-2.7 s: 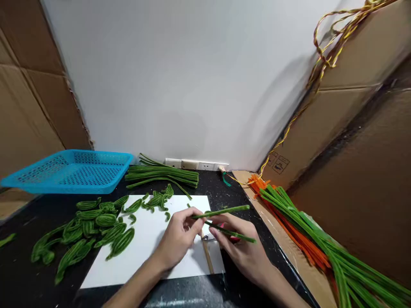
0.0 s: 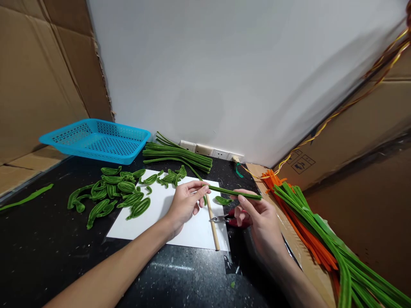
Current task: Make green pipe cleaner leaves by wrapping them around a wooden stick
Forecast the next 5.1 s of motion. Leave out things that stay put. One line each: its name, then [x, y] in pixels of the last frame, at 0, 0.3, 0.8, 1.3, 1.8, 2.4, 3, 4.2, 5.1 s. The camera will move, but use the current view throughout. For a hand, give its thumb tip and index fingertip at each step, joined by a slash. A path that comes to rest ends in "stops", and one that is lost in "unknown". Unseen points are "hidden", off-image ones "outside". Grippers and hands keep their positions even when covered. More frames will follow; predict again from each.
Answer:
folded green pipe cleaner: [234, 192] [230, 194] [216, 211] [212, 204] [219, 208] [221, 206] [223, 207] [231, 191] [239, 197]
left hand: [213, 187]/[209, 187] [209, 182]/[207, 184] [211, 184]/[208, 180] [204, 179]/[200, 176] [212, 185]/[208, 179] [218, 191]/[216, 187] [214, 187]/[210, 191] [214, 188]/[210, 191] [229, 212]/[224, 211]
right hand: [239, 197]/[235, 192] [239, 196]/[234, 195] [218, 217]/[214, 207] [219, 217]/[212, 208] [221, 215]/[218, 211] [223, 216]/[218, 210] [225, 217]/[217, 211] [240, 200]/[252, 175] [229, 204]/[232, 216]

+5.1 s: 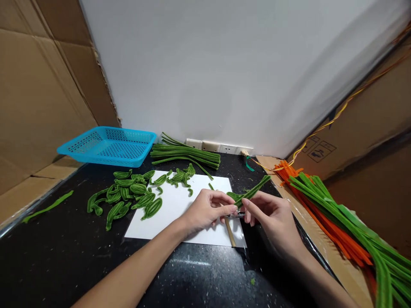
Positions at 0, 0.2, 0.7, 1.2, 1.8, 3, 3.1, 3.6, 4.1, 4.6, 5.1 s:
folded green pipe cleaner: [252, 192] [253, 190] [252, 187] [254, 192] [249, 191] [239, 214] [238, 214] [238, 217] [244, 214] [246, 218] [247, 221]
left hand: [242, 209]/[237, 207] [243, 208]/[235, 208] [239, 199]/[231, 201] [238, 195]/[232, 200] [231, 189]/[225, 193] [233, 190]/[223, 199] [230, 189]/[221, 199] [230, 190]/[224, 200] [232, 194]/[227, 200] [235, 195]/[229, 202] [232, 196]/[225, 204]
right hand: [242, 200]/[246, 212] [244, 199]/[246, 207] [247, 200]/[242, 198] [245, 203]/[238, 190] [246, 201]/[242, 190] [241, 214]/[229, 203] [242, 214]/[227, 203] [233, 219]/[227, 202] [245, 214]/[232, 205] [241, 217]/[232, 210] [239, 220]/[233, 210]

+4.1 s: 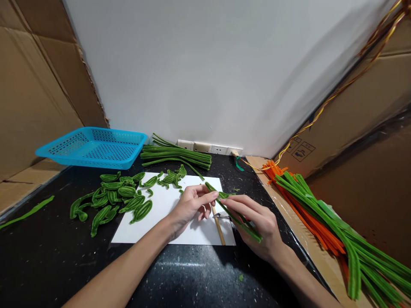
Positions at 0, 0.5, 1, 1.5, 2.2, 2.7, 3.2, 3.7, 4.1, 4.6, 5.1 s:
folded green pipe cleaner: [231, 212] [234, 215] [234, 219] [242, 214] [243, 198] [247, 197] [243, 196] [238, 201] [234, 201] [234, 209] [235, 209]
left hand: [220, 193]/[216, 199] [223, 194]/[218, 202] [221, 195]/[214, 203] [219, 191]/[218, 196] [228, 199]/[222, 200] [230, 197]/[225, 199] [232, 198]/[225, 196] [231, 200]/[227, 200] [231, 200]/[224, 201] [229, 201]/[224, 201] [231, 199]/[228, 204]
right hand: [232, 212]/[220, 204] [229, 215]/[220, 209] [227, 218]/[221, 209] [230, 212]/[224, 206] [230, 196]/[227, 198] [233, 197]/[229, 198] [234, 196]/[232, 207] [230, 199]/[228, 209] [227, 203]/[225, 197] [231, 208]/[226, 205] [232, 208]/[226, 204]

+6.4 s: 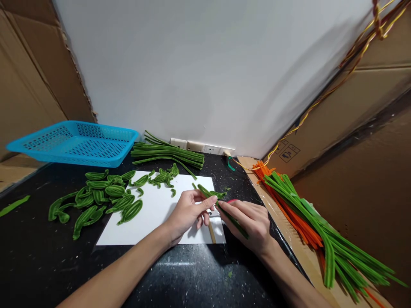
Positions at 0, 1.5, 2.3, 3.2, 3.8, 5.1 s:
folded green pipe cleaner: [223, 210] [211, 200] [219, 206] [224, 197] [223, 197] [219, 202]
left hand: [221, 197]/[213, 206] [210, 188]/[202, 194] [218, 195]/[210, 202] [223, 201]/[217, 204] [220, 198]/[214, 201] [221, 201]/[213, 201]
right hand: [224, 212]/[216, 205] [216, 211]/[208, 199] [217, 210]/[213, 203] [227, 200]/[222, 207] [225, 203]/[218, 202] [218, 208]/[215, 208]

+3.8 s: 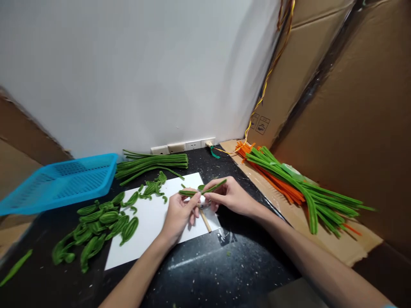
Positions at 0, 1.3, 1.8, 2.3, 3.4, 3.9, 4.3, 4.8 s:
folded green pipe cleaner: [203, 191] [198, 196] [199, 199] [197, 197] [195, 197] [196, 196] [195, 198] [195, 199]
left hand: [200, 193]/[199, 196] [196, 197]/[195, 197] [198, 203]/[197, 201] [198, 201]/[193, 193] [194, 194]/[192, 197] [194, 195]/[194, 197] [197, 201]/[195, 199] [199, 201]/[196, 199]
right hand: [202, 197]/[200, 196] [197, 203]/[199, 202] [200, 204]/[197, 200] [196, 206]/[195, 200] [197, 205]/[194, 201] [198, 199]/[195, 194] [194, 203]/[196, 201] [196, 202]/[202, 206]

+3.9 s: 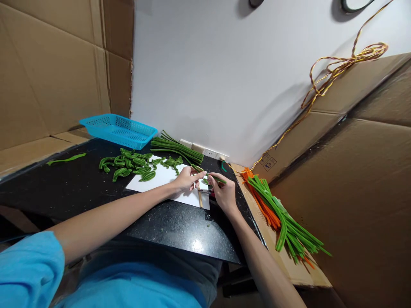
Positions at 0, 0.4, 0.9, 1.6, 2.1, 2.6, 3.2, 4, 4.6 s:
right hand: [210, 177]/[207, 176] [208, 176]/[206, 180] [210, 175]/[209, 185] [210, 181]/[210, 174] [212, 177]/[210, 178] [209, 179]/[209, 182] [210, 181]/[207, 180] [210, 180]/[206, 176] [207, 178]/[205, 183]

